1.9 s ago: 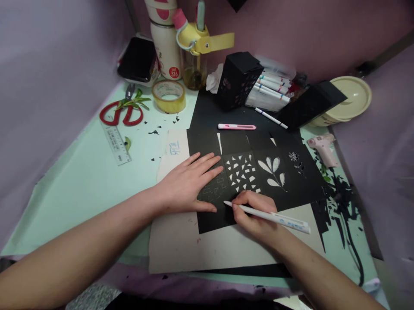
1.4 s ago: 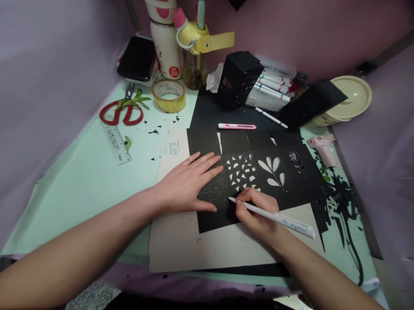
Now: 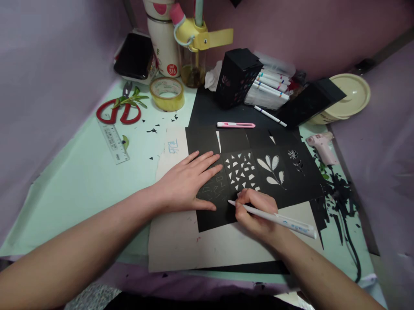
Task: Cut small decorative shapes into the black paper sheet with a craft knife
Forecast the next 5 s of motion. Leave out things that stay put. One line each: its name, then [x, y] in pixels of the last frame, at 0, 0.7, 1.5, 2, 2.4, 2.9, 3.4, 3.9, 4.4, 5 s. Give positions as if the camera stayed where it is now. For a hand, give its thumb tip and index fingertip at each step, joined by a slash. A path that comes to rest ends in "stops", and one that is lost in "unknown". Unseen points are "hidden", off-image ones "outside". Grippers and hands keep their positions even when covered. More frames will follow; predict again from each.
white pen: [272, 217] [269, 219] [273, 218] [295, 219] [295, 208] [260, 221] [249, 225] [250, 225] [249, 226] [252, 229]
right hand: [238, 202]/[242, 213] [237, 203]/[238, 213] [239, 203]/[243, 213] [249, 197]/[254, 207] [257, 184]/[257, 184] [232, 204]/[236, 214] [226, 206]/[229, 215] [227, 207]/[230, 216] [226, 207]/[230, 217] [227, 209]/[232, 221]

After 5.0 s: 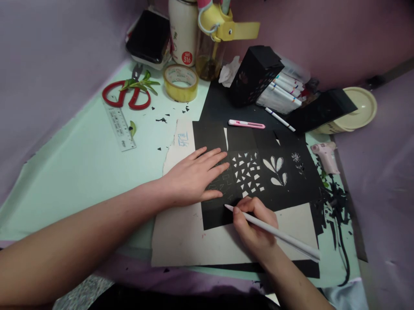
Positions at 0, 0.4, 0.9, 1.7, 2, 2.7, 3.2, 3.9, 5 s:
white pen: [271, 230] [271, 233] [301, 264] [251, 216] [251, 216] [250, 232] [304, 191] [319, 151] [319, 151]
pink craft knife: [246, 124] [246, 124] [246, 124] [246, 124] [246, 124] [246, 124] [246, 124] hidden [287, 166]
black paper sheet with cut-out patterns: [260, 171] [260, 171] [260, 171] [260, 171] [260, 173] [250, 186] [241, 178] [243, 185] [263, 199]
left hand: [221, 195]/[228, 165] [221, 195]/[228, 165] [219, 165]/[221, 147] [199, 160]/[186, 135] [170, 139]/[158, 124] [170, 132]/[163, 126] [179, 157]/[171, 136] [182, 167]/[184, 157] [194, 175]/[199, 166]
right hand: [235, 208]/[241, 220] [235, 208]/[241, 220] [269, 211]/[267, 203] [240, 197]/[242, 187] [240, 199]/[242, 189] [238, 210]/[236, 197] [293, 180]/[291, 169] unknown

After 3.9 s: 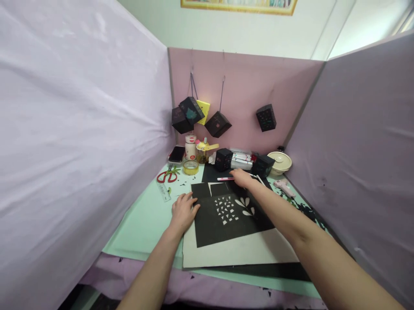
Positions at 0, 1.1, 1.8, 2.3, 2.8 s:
pink craft knife: hidden [244, 188] [226, 195] [225, 191] [225, 190]
left hand: [197, 204]/[198, 200] [204, 205]/[206, 201] [228, 192]/[228, 198] [227, 197]/[227, 199] [226, 196]/[227, 205]

